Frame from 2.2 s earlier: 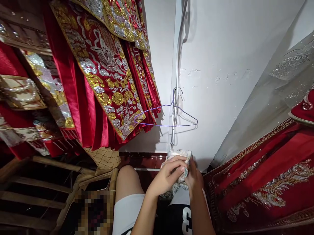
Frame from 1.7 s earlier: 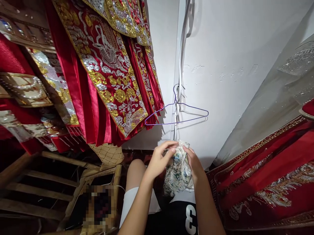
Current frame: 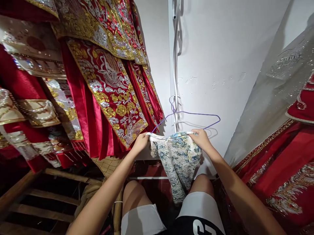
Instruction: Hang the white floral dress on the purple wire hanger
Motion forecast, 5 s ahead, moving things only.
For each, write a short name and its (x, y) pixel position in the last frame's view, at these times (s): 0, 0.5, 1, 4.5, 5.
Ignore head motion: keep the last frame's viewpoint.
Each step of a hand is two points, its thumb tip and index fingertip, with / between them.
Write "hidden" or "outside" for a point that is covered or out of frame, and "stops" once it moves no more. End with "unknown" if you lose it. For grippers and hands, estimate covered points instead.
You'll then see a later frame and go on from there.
white floral dress: (178, 160) (172, 163) (179, 162) (175, 153) (177, 153)
purple wire hanger: (179, 122) (179, 121) (178, 121) (187, 117) (179, 124)
left hand: (150, 134)/(153, 137) (154, 125)/(158, 125) (153, 127)/(156, 130) (151, 152)/(159, 149) (182, 182)/(178, 172)
right hand: (189, 133)/(196, 138) (188, 136)/(191, 140) (204, 129)/(211, 113) (193, 134)/(201, 115) (177, 162)/(179, 150)

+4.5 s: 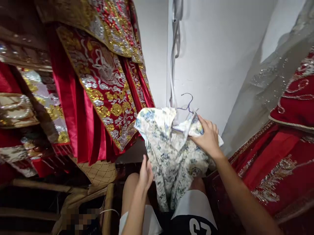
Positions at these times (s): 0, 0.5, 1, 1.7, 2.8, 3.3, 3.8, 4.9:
white floral dress: (172, 153) (173, 153) (170, 151) (168, 151) (170, 149) (173, 149) (175, 152) (182, 180)
purple wire hanger: (185, 117) (179, 124) (179, 124) (179, 124) (179, 124) (179, 124) (173, 125) (171, 123)
left hand: (147, 154)/(154, 150) (178, 182)/(174, 172) (177, 185)/(172, 175) (165, 178)/(152, 173) (175, 160)/(175, 152) (166, 118)/(165, 120) (149, 155)/(150, 155) (183, 162)/(184, 156)
right hand: (189, 134)/(197, 116) (175, 162)/(176, 150) (175, 163)/(177, 164) (177, 169)/(178, 176) (181, 127)/(181, 132) (176, 142)/(176, 147) (180, 162)/(181, 170) (186, 154)/(174, 161)

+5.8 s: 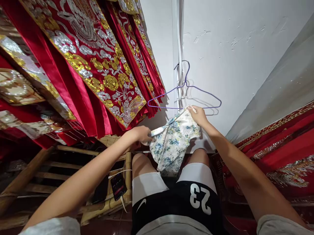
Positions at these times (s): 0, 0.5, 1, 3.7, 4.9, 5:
white floral dress: (173, 142) (182, 131) (179, 134) (190, 137) (175, 134) (174, 133)
purple wire hanger: (184, 97) (199, 94) (196, 96) (182, 100) (179, 98) (179, 98)
left hand: (153, 139)/(148, 139) (155, 115)/(155, 114) (152, 116)/(151, 112) (168, 96)/(171, 97) unknown
right hand: (189, 107)/(192, 113) (200, 109)/(201, 115) (197, 112)/(201, 117) (221, 150)/(216, 133) (176, 150)/(180, 157) (176, 150)/(179, 157)

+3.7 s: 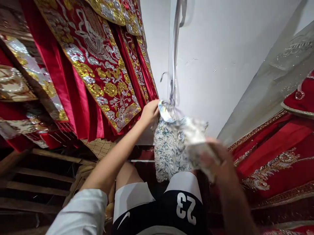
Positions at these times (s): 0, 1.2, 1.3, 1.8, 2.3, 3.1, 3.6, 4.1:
white floral dress: (178, 144) (165, 141) (164, 140) (165, 140) (167, 139) (173, 137) (171, 136) (166, 135)
right hand: (201, 154)/(198, 140) (165, 157)/(168, 164) (165, 156)/(168, 164) (171, 157)/(174, 164) (173, 160)/(177, 166) (167, 116)/(164, 120) (176, 124)/(174, 128) (168, 125)/(168, 130)

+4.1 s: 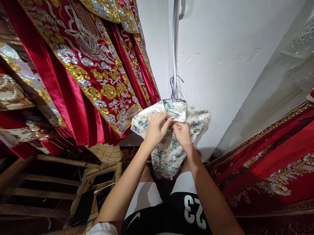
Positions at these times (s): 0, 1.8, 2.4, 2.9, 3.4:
white floral dress: (170, 137) (182, 179) (166, 156) (173, 150) (162, 153)
purple wire hanger: (174, 104) (174, 104) (174, 104) (174, 104) (178, 114)
left hand: (172, 119)/(171, 123) (173, 160)/(177, 167) (149, 153)/(145, 156) (145, 132)/(146, 134) (146, 114)/(150, 114)

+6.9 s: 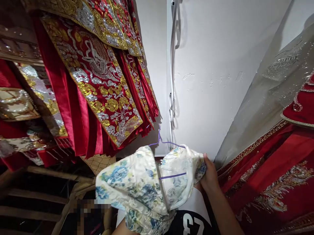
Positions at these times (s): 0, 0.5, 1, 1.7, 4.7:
white floral dress: (152, 189) (169, 147) (169, 154) (168, 152) (172, 184)
purple wire hanger: (163, 157) (180, 114) (173, 122) stops
right hand: (203, 155)/(199, 159) (219, 123)/(214, 124) (195, 162)/(194, 166) (176, 172)/(177, 181) (176, 167)/(169, 162)

